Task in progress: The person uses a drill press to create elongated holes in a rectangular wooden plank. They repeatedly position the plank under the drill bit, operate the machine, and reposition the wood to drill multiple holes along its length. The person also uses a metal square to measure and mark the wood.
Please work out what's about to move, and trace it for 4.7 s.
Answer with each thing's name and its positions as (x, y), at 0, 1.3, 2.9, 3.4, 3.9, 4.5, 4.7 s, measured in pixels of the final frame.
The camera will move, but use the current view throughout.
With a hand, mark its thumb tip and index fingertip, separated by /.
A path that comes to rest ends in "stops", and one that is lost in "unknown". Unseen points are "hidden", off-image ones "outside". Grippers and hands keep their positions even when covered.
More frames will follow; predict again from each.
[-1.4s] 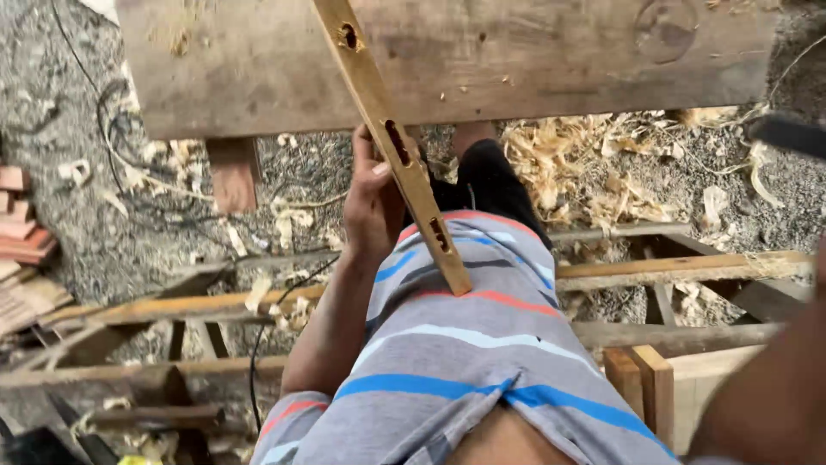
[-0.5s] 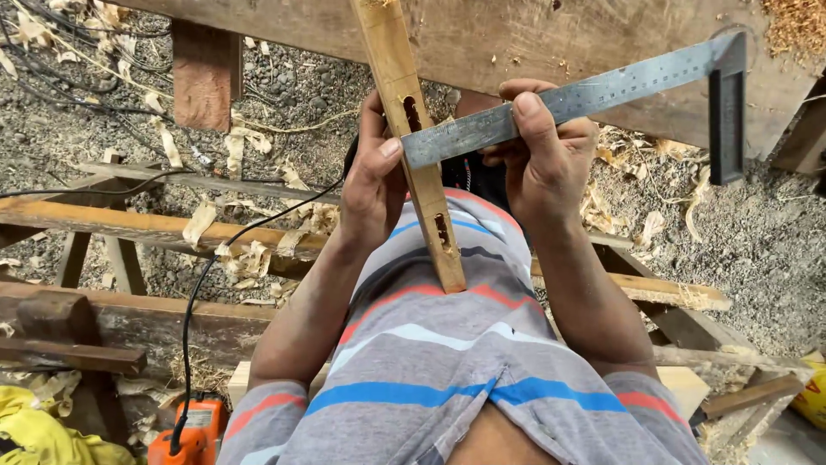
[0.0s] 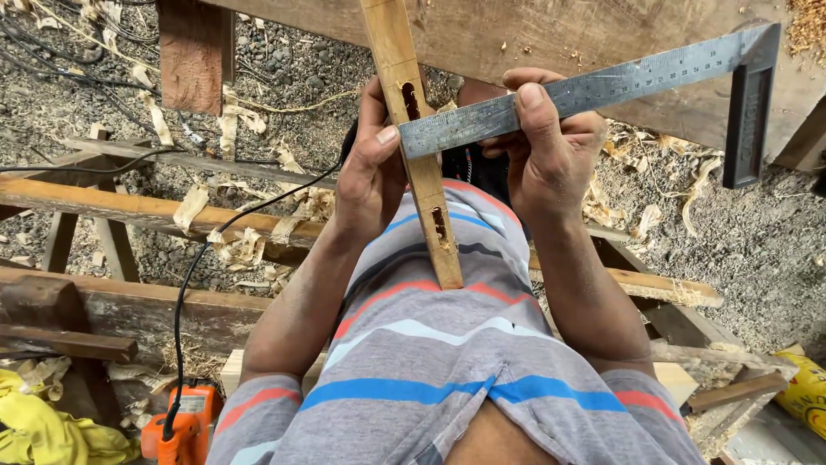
light wooden plank with slots: (404, 101) (417, 83) outside outside outside outside outside
metal try square with black handle: (617, 85) (722, 87) hidden hidden hidden hidden hidden
left hand: (393, 135)/(405, 77) (431, 95)/(421, 58) outside outside outside outside outside
right hand: (527, 89)/(504, 89) (660, 101)/(668, 59) outside outside outside outside outside

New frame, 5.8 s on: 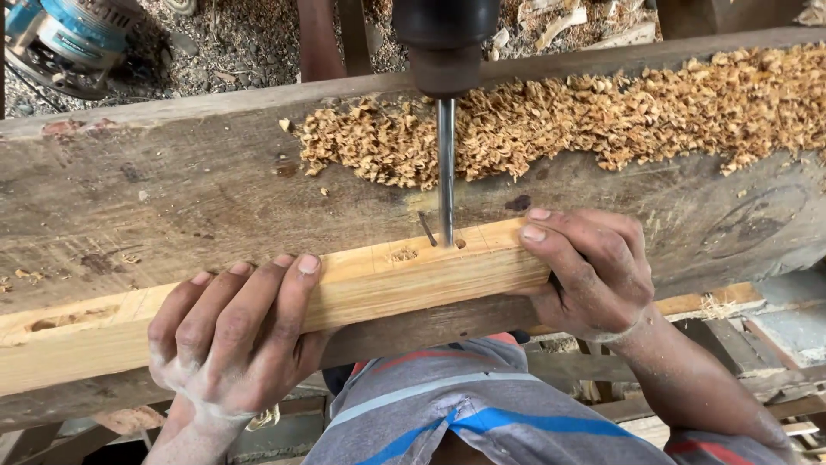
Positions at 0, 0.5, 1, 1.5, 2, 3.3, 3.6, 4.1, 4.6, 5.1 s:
light wooden plank with slots: (258, 304) (250, 317) (254, 312) (253, 307) (255, 314) (257, 288) (252, 292) (252, 285) (249, 284) (260, 287)
left hand: (314, 303)/(311, 261) (326, 312)/(308, 262) (325, 313)/(306, 255) (324, 307)/(300, 247) (320, 327)/(305, 268) (312, 291)/(296, 244) (323, 305)/(302, 249) (311, 284)/(296, 238) (319, 298)/(290, 238) (321, 295)/(296, 240)
right hand: (563, 253)/(531, 232) (523, 282)/(531, 234) (563, 248)/(534, 227) (577, 240)/(543, 215) (506, 304)/(524, 248) (544, 248)/(531, 220) (521, 279)/(527, 234) (525, 249)/(530, 214) (525, 251)/(527, 212) (528, 230)/(536, 211)

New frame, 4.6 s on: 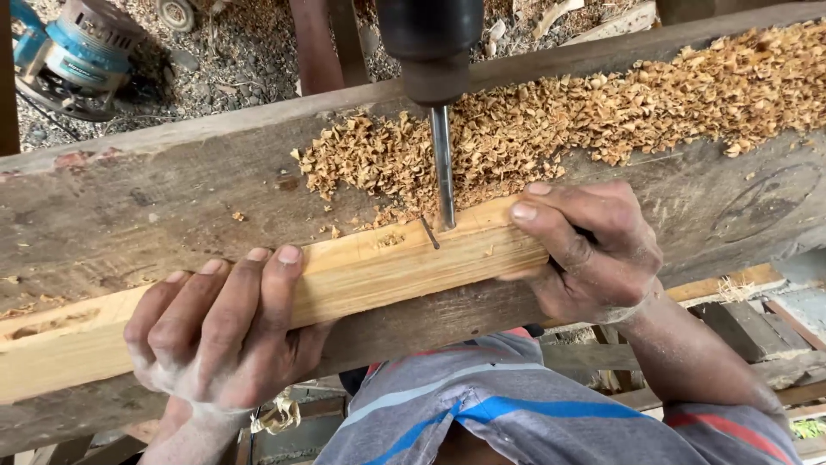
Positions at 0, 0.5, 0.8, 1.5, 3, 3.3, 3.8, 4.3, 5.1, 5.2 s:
light wooden plank with slots: (252, 297) (262, 300) (260, 295) (296, 373) (353, 418) (333, 417) (314, 378) (292, 331) (273, 310) (274, 312)
left hand: (321, 307)/(289, 249) (322, 304)/(295, 251) (318, 290)/(296, 248) (364, 380)/(345, 365) outside/(357, 448) outside/(343, 463) (324, 436)/(329, 397) (368, 325)/(359, 286) (341, 301)/(336, 267) (343, 317)/(336, 265)
right hand: (522, 248)/(522, 210) (525, 227)/(530, 208) (549, 232)/(531, 208) (524, 349)/(532, 341) (508, 393)/(501, 358) (509, 373)/(520, 329) (509, 349)/(524, 297) (543, 294)/(538, 249) (551, 251)/(531, 229) (551, 245)/(526, 228)

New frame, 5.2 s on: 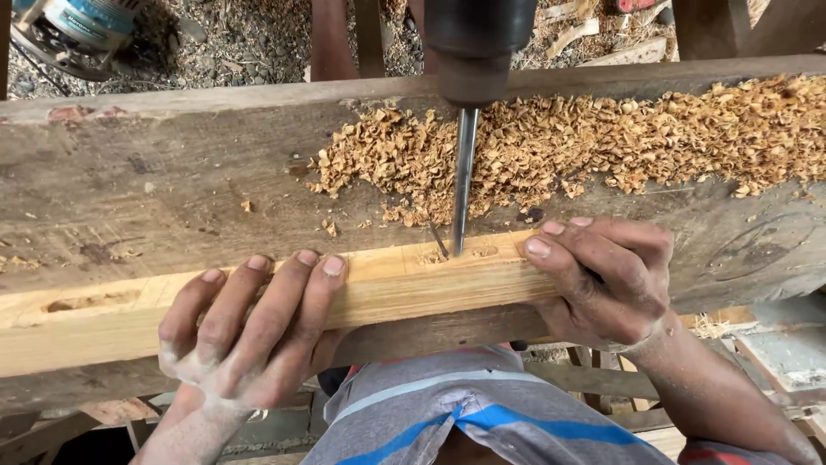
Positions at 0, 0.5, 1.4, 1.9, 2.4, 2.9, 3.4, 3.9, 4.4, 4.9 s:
light wooden plank with slots: (265, 300) (261, 303) (254, 295) (256, 302) (282, 299) stops
left hand: (336, 312)/(334, 258) (337, 301)/(331, 257) (323, 299)/(326, 245) (326, 308)/(328, 253) (347, 296)/(348, 258) (346, 297)/(344, 252) (336, 294)/(341, 248) (357, 314)/(350, 259) (347, 295)/(348, 246) (346, 301)/(343, 253)
right hand: (554, 262)/(532, 242) (553, 269)/(533, 242) (564, 237)/(538, 228) (547, 255)/(539, 232) (539, 285)/(541, 244) (564, 258)/(542, 237) (584, 239)/(553, 225) (531, 302)/(546, 244) (574, 250)/(556, 226) (529, 294)/(549, 235)

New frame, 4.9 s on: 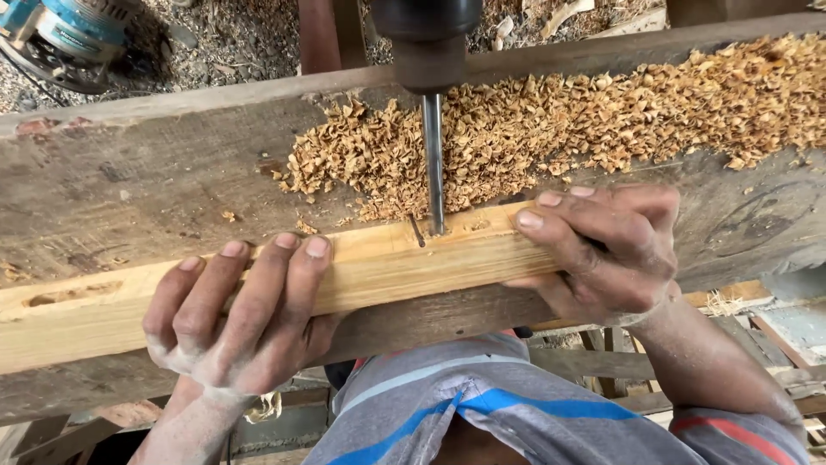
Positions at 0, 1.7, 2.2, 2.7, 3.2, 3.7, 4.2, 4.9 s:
light wooden plank with slots: (258, 287) (302, 317) (272, 326) (239, 371) (251, 307) (255, 326) (255, 303) (245, 309)
left hand: (323, 293)/(318, 244) outside outside (385, 426)/(293, 392) (324, 315)/(290, 253) (348, 322)/(300, 261) (317, 324)/(270, 283) (300, 326)/(273, 276)
right hand: (512, 277)/(529, 215) (492, 357)/(516, 292) (477, 384)/(501, 312) (501, 349)/(524, 273) (524, 268)/(533, 215) (522, 297)/(546, 222) (518, 309)/(546, 219) (520, 308)/(545, 215)

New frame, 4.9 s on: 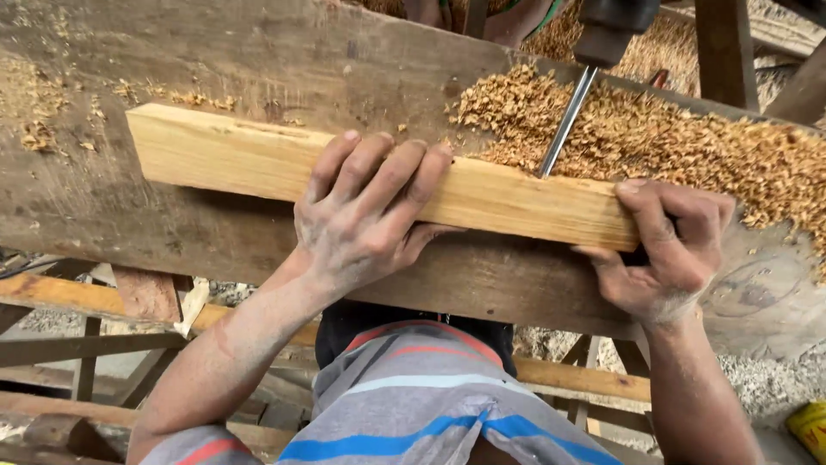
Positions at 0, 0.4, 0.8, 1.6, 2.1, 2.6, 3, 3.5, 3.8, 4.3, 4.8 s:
light wooden plank with slots: (383, 181) (381, 174) (402, 167) (367, 160) (426, 170) (396, 236) (413, 197) (413, 177) stops
left hand: (434, 197)/(441, 146) (466, 212)/(447, 145) (464, 191)/(452, 141) (445, 191)/(442, 140) (457, 196)/(447, 147) (536, 300)/(562, 260) (451, 225)/(456, 193) (445, 192)/(459, 171) (442, 201)/(459, 170) (444, 198)/(461, 168) (451, 194)/(466, 164)
right hand: (590, 247)/(627, 182) (590, 242)/(624, 188) (595, 233)/(622, 185) (577, 241)/(622, 182) (593, 240)/(624, 187) (575, 273)/(591, 264) (583, 261)/(593, 219) (598, 226)/(600, 198) (600, 224)/(601, 196) (611, 214)/(602, 193) (621, 214)/(607, 190)

